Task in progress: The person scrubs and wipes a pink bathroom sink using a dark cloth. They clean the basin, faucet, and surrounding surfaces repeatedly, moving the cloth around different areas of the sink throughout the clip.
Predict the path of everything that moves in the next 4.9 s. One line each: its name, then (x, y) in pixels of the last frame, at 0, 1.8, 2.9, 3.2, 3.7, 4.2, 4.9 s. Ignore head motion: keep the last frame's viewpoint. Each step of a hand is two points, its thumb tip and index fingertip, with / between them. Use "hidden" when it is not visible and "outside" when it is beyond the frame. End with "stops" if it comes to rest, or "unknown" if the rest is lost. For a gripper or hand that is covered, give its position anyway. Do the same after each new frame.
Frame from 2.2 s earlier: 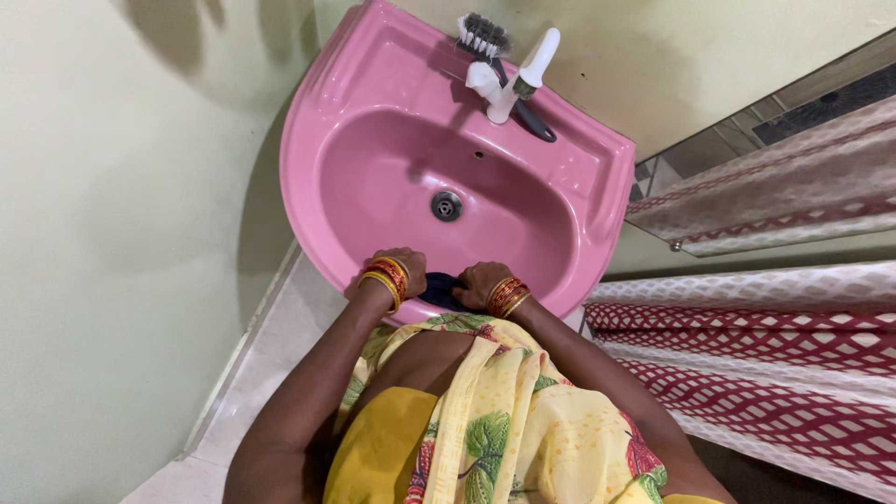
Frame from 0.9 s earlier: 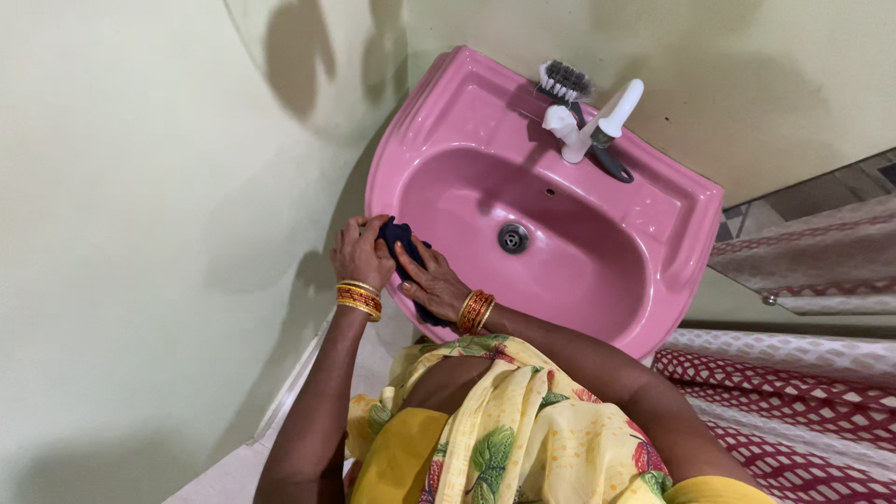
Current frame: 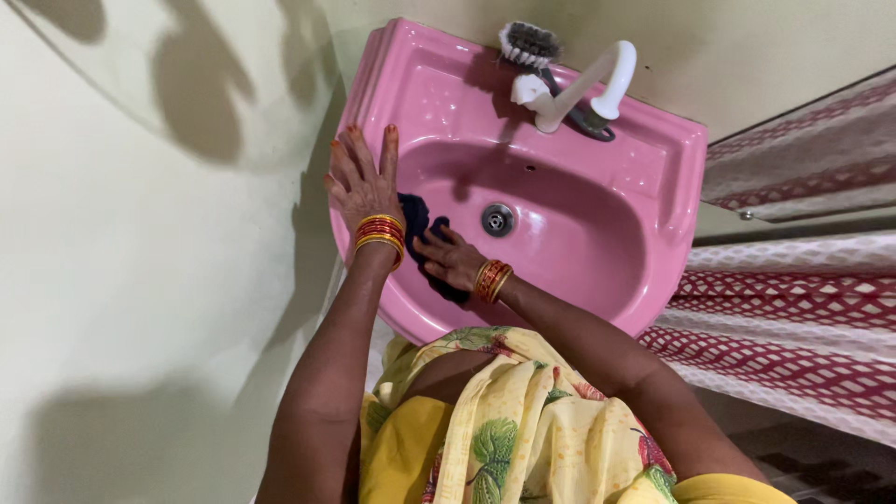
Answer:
dark navy cloth: (427, 245) (580, 227) (452, 171) (423, 146) (436, 122) (535, 197) (526, 261)
right hand: (424, 268)/(414, 242) (571, 221)/(579, 202) (453, 178)/(480, 142) (424, 174)/(427, 122) (441, 128)/(451, 96) (543, 195)/(549, 172) (515, 282)/(522, 268)

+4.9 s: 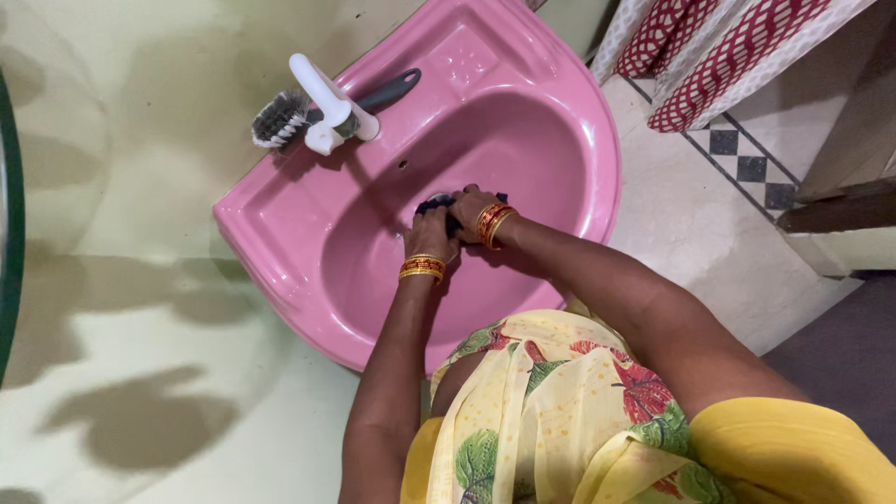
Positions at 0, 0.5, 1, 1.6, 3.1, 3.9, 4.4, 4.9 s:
dark navy cloth: (451, 211) (484, 273) (502, 246) (450, 135) (284, 171) (323, 204) (416, 143) (451, 108)
left hand: (456, 241)/(445, 212) (478, 294)/(473, 274) (509, 265)/(497, 235) (444, 163)/(427, 129) (278, 192)/(252, 163) (329, 228)/(303, 211) (411, 169)/(385, 145) (438, 130)/(418, 108)
right hand: (460, 235)/(458, 217) (500, 289)/(483, 273) (525, 256)/(516, 239) (469, 145)/(461, 116) (331, 190)/(275, 147) (351, 189)/(317, 186) (444, 130)/(403, 118) (463, 105)/(437, 76)

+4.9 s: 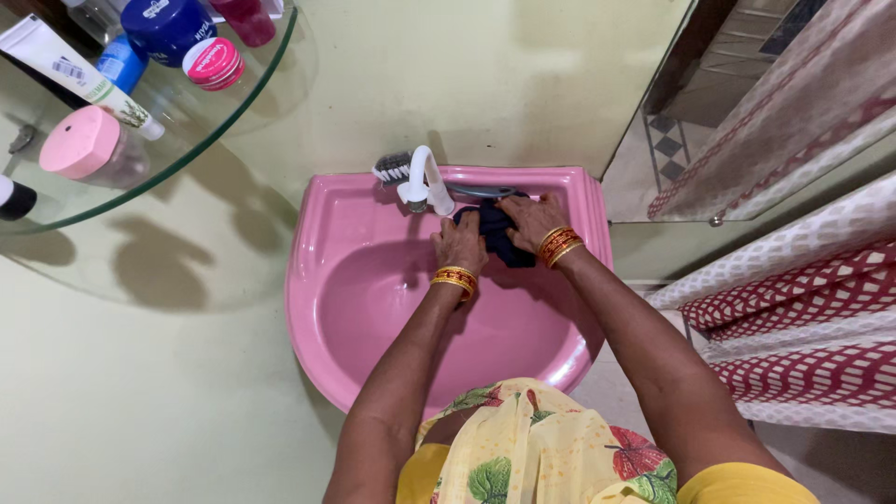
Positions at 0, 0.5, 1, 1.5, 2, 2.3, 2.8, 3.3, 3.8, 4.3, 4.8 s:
dark navy cloth: (500, 231) (530, 244) (550, 289) (513, 249) (391, 247) (316, 270) (292, 339) (357, 279) (471, 265) (523, 307) (469, 374)
left hand: (482, 241)/(476, 217) (510, 249)/(512, 229) (533, 289)/(538, 263) (495, 255)/(498, 232) (373, 250)/(372, 243) (301, 285)/(301, 276) (293, 357)/(282, 348) (351, 298)/(351, 291) (466, 289)/(464, 266) (506, 321)/(517, 303) (438, 358)/(439, 361)
right hand: (510, 234)/(502, 204) (540, 248)/(542, 225) (557, 293)/(555, 273) (523, 254)/(528, 237) (400, 255)/(396, 235) (334, 275)/(320, 251) (318, 330)/(290, 319) (367, 268)/(360, 262) (483, 258)/(479, 251) (539, 296)/(541, 288) (492, 369)/(482, 361)

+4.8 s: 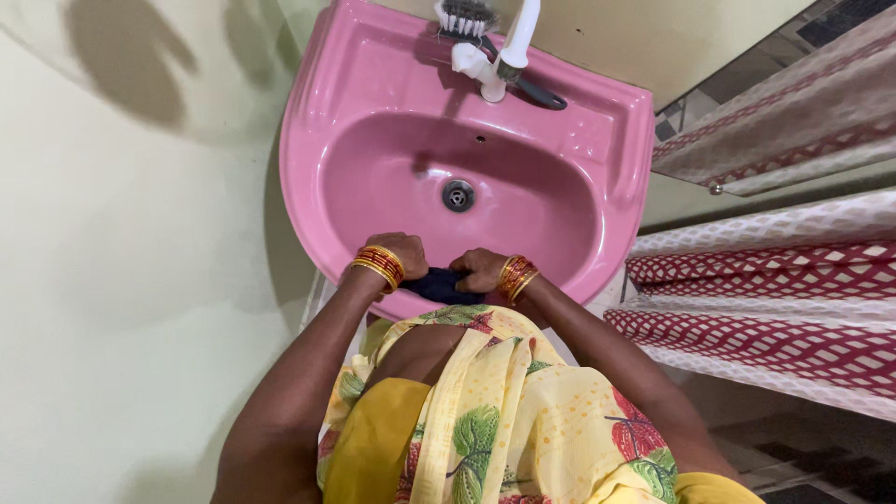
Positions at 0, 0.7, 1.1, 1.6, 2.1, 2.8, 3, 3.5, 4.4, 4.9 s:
dark navy cloth: (441, 286) (472, 227) (412, 204) (372, 208) (445, 270) (490, 275) (427, 269) (299, 178) (361, 263) (475, 265)
left hand: (416, 263)/(414, 265) (472, 262)/(476, 239) (423, 229)/(419, 204) (394, 251)/(385, 249) (434, 282)/(426, 283) (463, 286)/(484, 280) (389, 281)/(418, 272) (277, 199)/(301, 175) (341, 289)/(359, 251) (457, 290)/(463, 269)
right hand: (464, 287)/(455, 276) (485, 235)/(496, 193) (428, 206)/(435, 167) (377, 235)/(362, 187) (442, 277)/(431, 269) (499, 286)/(487, 268) (430, 295)/(427, 274) (292, 207)/(327, 185) (374, 295)/(387, 251) (485, 293)/(477, 246)

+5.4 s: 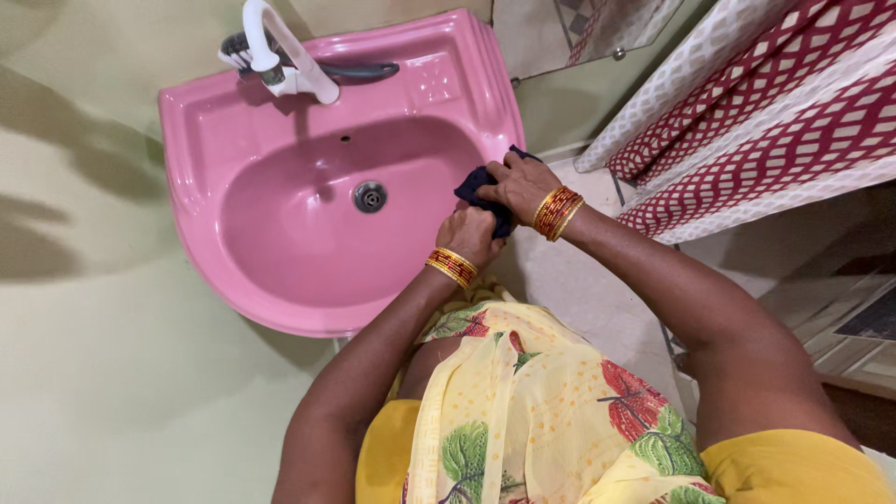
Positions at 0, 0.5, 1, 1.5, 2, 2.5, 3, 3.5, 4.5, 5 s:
dark navy cloth: (489, 195) (481, 144) (463, 103) (459, 62) (462, 33) (467, 49) (498, 149) (499, 170) (466, 68) (459, 74)
left hand: (498, 241)/(484, 233) (481, 189)/(476, 147) (472, 151)/(461, 103) (462, 104)/(457, 49) (465, 61)/(456, 32) (469, 65)/(460, 37) (492, 173)/(491, 133) (488, 201)/(490, 158) (465, 105)/(454, 56) (433, 75)/(418, 68)
right hand: (503, 206)/(479, 193) (487, 182)/(489, 120) (472, 143)/(489, 83) (461, 109)/(476, 30) (464, 71)/(470, 39) (466, 73)/(473, 50) (498, 179)/(511, 132) (493, 198)/(512, 153) (468, 110)/(475, 47) (438, 78)/(455, 42)

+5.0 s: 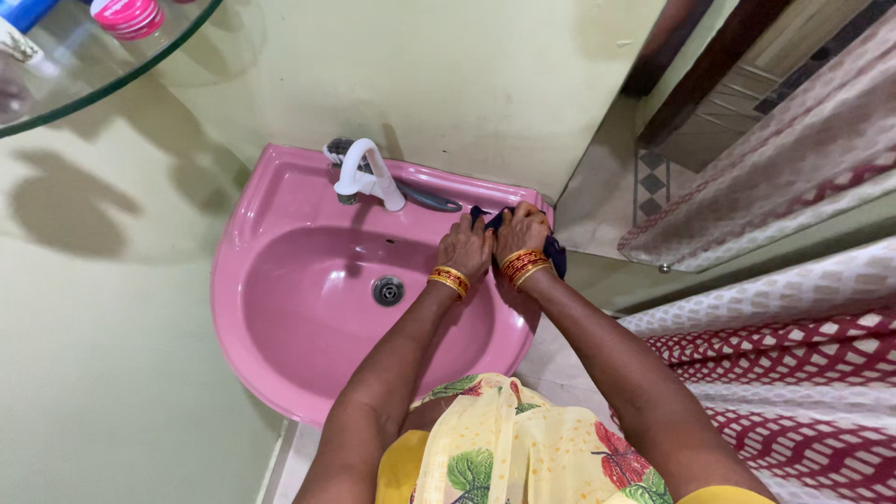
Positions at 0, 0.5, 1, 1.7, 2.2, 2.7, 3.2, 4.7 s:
dark navy cloth: (512, 237) (478, 231) (460, 233) (421, 235) (426, 244) (380, 240) (302, 235) (489, 247)
left hand: (490, 233)/(480, 221) (453, 232)/(440, 221) (435, 234)/(426, 213) (404, 236)/(397, 228) (409, 257)/(403, 247) (358, 261)/(348, 249) (274, 261)/(262, 247) (492, 302)/(490, 281)
right hand: (493, 232)/(516, 210) (458, 232)/(471, 210) (445, 248)/(443, 217) (411, 238)/(408, 207) (429, 262)/(418, 214) (382, 235)/(382, 208) (320, 226)/(307, 197) (492, 262)/(497, 215)

